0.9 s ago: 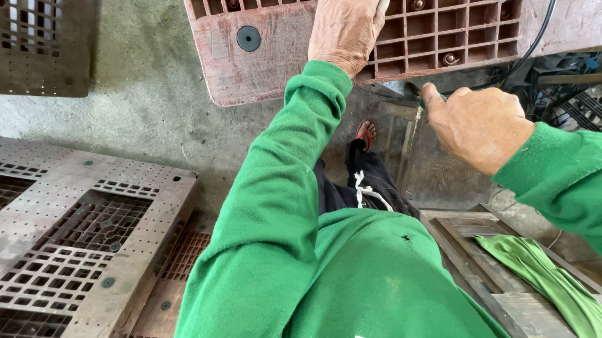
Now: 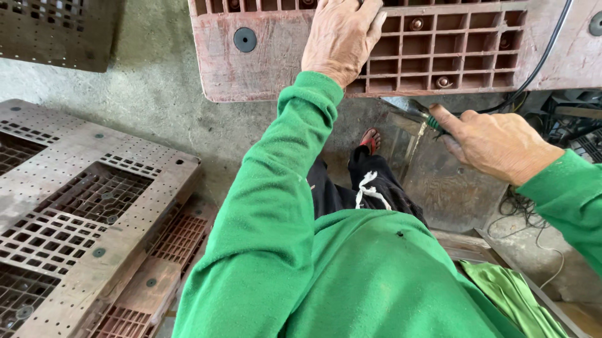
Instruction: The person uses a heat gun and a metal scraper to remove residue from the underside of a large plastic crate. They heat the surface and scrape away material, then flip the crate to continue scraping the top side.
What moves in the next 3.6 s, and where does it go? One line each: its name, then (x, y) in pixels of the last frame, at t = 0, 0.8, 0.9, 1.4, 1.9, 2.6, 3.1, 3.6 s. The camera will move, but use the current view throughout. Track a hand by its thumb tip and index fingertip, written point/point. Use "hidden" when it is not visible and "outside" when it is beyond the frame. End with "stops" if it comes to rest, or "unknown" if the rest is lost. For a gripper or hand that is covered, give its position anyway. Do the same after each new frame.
metal scraper knife with green handle: (431, 120) (441, 128) (437, 127) (414, 117) (440, 117) (434, 120) (441, 120) (447, 117)
right hand: (450, 147)/(438, 106) (456, 144)/(457, 116) (454, 145)/(454, 118) (426, 128)/(433, 108) (452, 126)/(461, 105) (449, 142)/(450, 109) (452, 143)/(449, 108) (463, 140)/(459, 106)

